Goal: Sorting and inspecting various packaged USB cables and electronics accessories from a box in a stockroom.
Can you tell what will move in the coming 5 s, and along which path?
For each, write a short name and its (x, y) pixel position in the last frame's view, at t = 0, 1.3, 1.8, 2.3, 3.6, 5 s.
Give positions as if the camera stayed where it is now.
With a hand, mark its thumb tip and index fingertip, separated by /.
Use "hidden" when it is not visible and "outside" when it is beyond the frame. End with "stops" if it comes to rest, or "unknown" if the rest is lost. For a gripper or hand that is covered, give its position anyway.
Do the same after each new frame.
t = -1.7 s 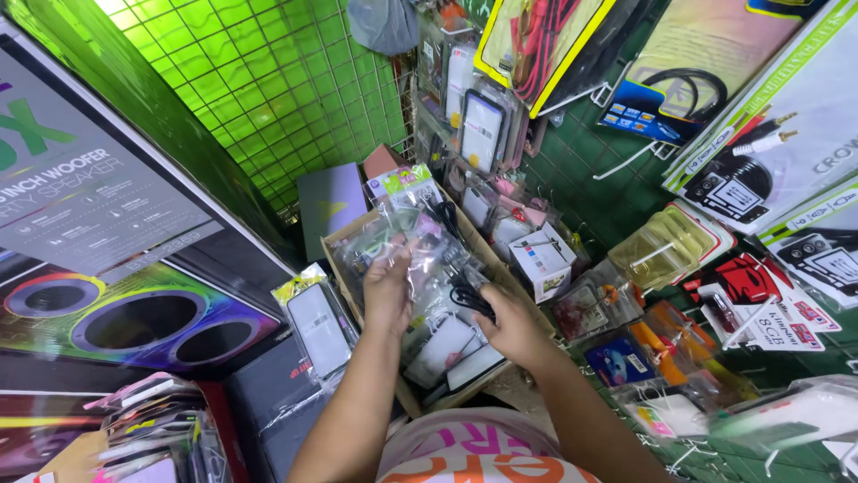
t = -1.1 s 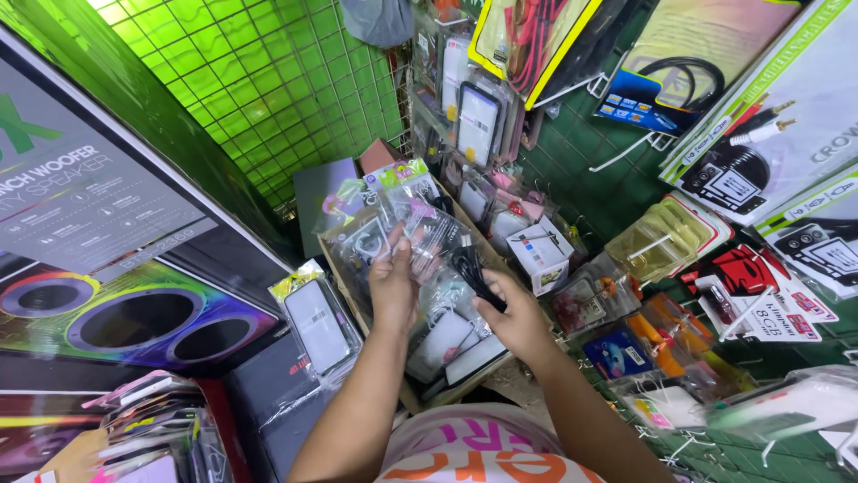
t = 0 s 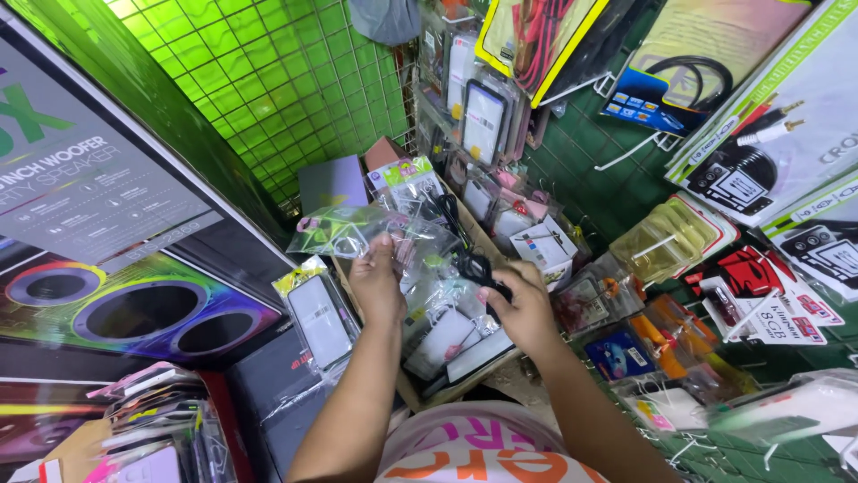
coiled black cable: (481, 274) (502, 261) (457, 273) (485, 267) (444, 266) (445, 245)
clear printed plastic pouch: (369, 237) (357, 224) (393, 237) (404, 249) (397, 240) (428, 236)
left hand: (385, 240)/(388, 237) (386, 236)/(384, 217) (410, 244)/(409, 223) (424, 260)/(414, 235) (403, 242)/(440, 230) (430, 256)/(470, 248)
right hand: (483, 289)/(495, 271) (498, 285)/(499, 256) (457, 290)/(456, 270) (497, 287)/(503, 259) (459, 293)/(460, 269) (457, 283)/(476, 239)

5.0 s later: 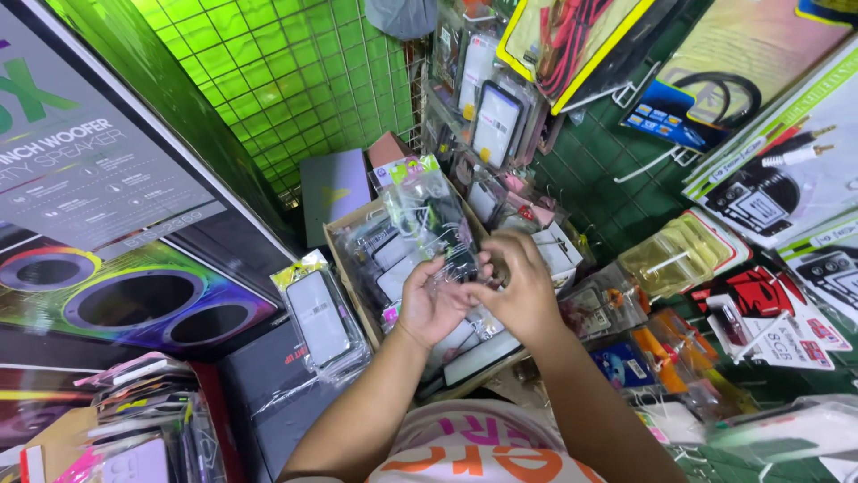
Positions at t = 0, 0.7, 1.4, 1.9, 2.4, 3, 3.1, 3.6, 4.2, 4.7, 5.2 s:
coiled black cable: (453, 248) (442, 223) (442, 226) (431, 230) (445, 240) (456, 243) (451, 241) (459, 274) (466, 282) (470, 282) (471, 272)
clear printed plastic pouch: (436, 239) (431, 231) (430, 226) (423, 233) (433, 236) (442, 237) (439, 238) (456, 279) (466, 279) (470, 278) (466, 266)
left hand: (437, 258)/(477, 252) (455, 267)/(444, 232) (464, 275)/(458, 249) (456, 279)/(449, 255) (465, 299)/(462, 267) (457, 300)/(458, 256) (451, 295)/(446, 247) (433, 260)/(435, 263) (450, 288)/(447, 283) (456, 283)/(443, 287) (448, 272)/(448, 274)
right hand: (464, 288)/(486, 245) (488, 286)/(479, 277) (492, 300)/(469, 274) (486, 308)/(472, 283) (478, 290)/(485, 253) (498, 275)/(498, 253) (515, 281)/(507, 248) (493, 285)/(487, 275) (500, 281)/(501, 278) (505, 274)/(503, 280) (500, 260)/(501, 268)

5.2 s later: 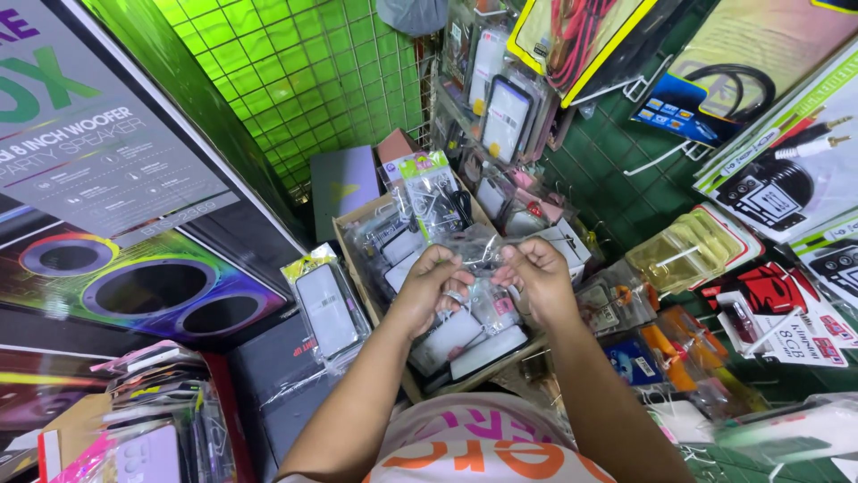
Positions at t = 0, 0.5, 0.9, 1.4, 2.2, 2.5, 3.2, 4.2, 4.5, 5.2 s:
coiled black cable: (480, 262) (479, 209) (479, 212) (471, 210) (473, 220) (455, 241) (374, 261) stops
clear printed plastic pouch: (475, 255) (462, 216) (463, 215) (458, 213) (462, 220) (447, 242) (373, 259) stops
coiled black cable: hidden hidden hidden hidden hidden hidden (468, 225) (466, 225) (477, 254) (464, 282)
clear printed plastic pouch: hidden hidden hidden hidden hidden hidden (414, 256) (420, 217) (418, 229) (387, 241)
left hand: (457, 261)/(457, 263) (452, 267)/(453, 270) (466, 266)/(454, 283) (463, 271)/(447, 284) (466, 289)/(469, 257) (445, 308)/(450, 280) (405, 298)/(392, 270) (430, 256)/(425, 245) (435, 268)/(445, 250) (415, 257)/(416, 245)
right hand: (509, 250)/(510, 258) (507, 255)/(513, 267) (509, 263)/(516, 275) (508, 270)/(503, 267) (515, 284)/(488, 257) (484, 295)/(482, 262) (437, 300)/(431, 282) (469, 250)/(473, 224) (481, 271)/(477, 247) (476, 307)/(474, 279)

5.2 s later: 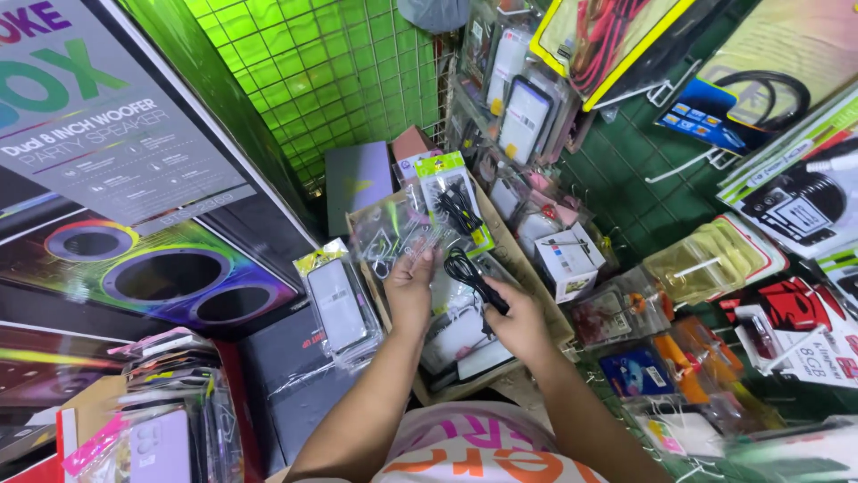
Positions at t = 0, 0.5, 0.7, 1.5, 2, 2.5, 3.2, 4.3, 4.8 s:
coiled black cable: (475, 280) (512, 267) (494, 254) (485, 269) (483, 269) (480, 280) (479, 264) (482, 266) (482, 273)
clear printed plastic pouch: (398, 236) (381, 225) (384, 222) (409, 252) (411, 239) (401, 247) (425, 249) (435, 248) (442, 251)
left hand: (426, 253)/(427, 241) (429, 256)/(426, 246) (440, 258)/(437, 248) (438, 248)/(445, 239) (449, 248)/(454, 241) (429, 248)/(449, 239) (456, 266)/(459, 256) (452, 269)/(448, 252) (446, 273)/(454, 265)
right hand: (485, 306)/(485, 277) (516, 288)/(515, 264) (502, 277)/(501, 248) (491, 289)/(496, 268) (489, 287)/(487, 269) (495, 292)/(492, 273) (496, 290)/(505, 254) (491, 296)/(502, 265) (483, 307)/(505, 266)

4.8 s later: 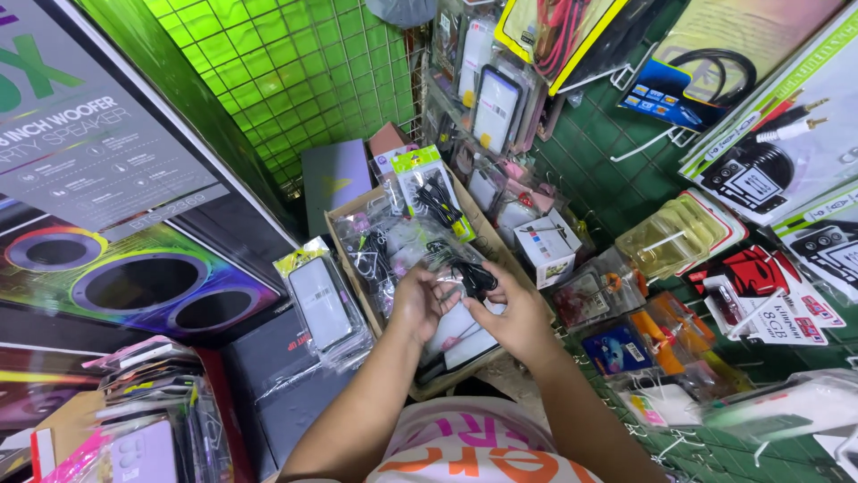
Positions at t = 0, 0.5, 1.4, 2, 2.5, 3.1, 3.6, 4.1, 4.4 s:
coiled black cable: (464, 271) (460, 271) (465, 267) (463, 268) (452, 270) (451, 269) (445, 257) (446, 249) (437, 245)
clear printed plastic pouch: (424, 251) (423, 252) (428, 257) (430, 263) (433, 268) (438, 273) (430, 253) (433, 247) (422, 242)
left hand: (429, 272)/(437, 264) (434, 283)/(424, 260) (442, 295)/(433, 266) (452, 300)/(456, 302) (450, 319)/(465, 276) (468, 332)/(471, 301) (426, 260)/(423, 266) (444, 271)/(446, 254) (454, 275)/(448, 261)
right hand: (466, 305)/(487, 262) (464, 305)/(481, 263) (468, 297)/(486, 263) (459, 294)/(490, 272) (480, 285)/(489, 269) (483, 281)/(491, 276) (458, 309)/(475, 264) (460, 297)/(474, 287) (463, 306)/(462, 293)

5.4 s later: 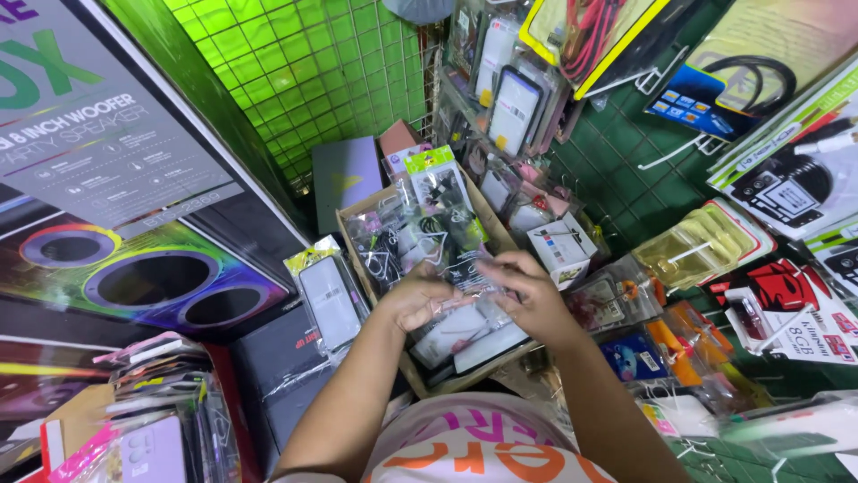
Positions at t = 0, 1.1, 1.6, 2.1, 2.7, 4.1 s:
coiled black cable: (453, 241) (477, 283) (477, 275) (477, 270) (476, 250) (379, 255)
clear printed plastic pouch: (437, 237) (467, 277) (469, 273) (466, 269) (464, 246) (381, 251)
left hand: (455, 295)/(457, 247) (464, 300)/(467, 295) (472, 286)/(464, 294) (463, 282)/(460, 300) (461, 286)/(449, 303) (416, 315)/(410, 282)
right hand: (493, 299)/(478, 268) (505, 295)/(505, 296) (504, 277)/(507, 288) (500, 280)/(506, 297) (495, 280)/(507, 262) (418, 271)/(414, 266)

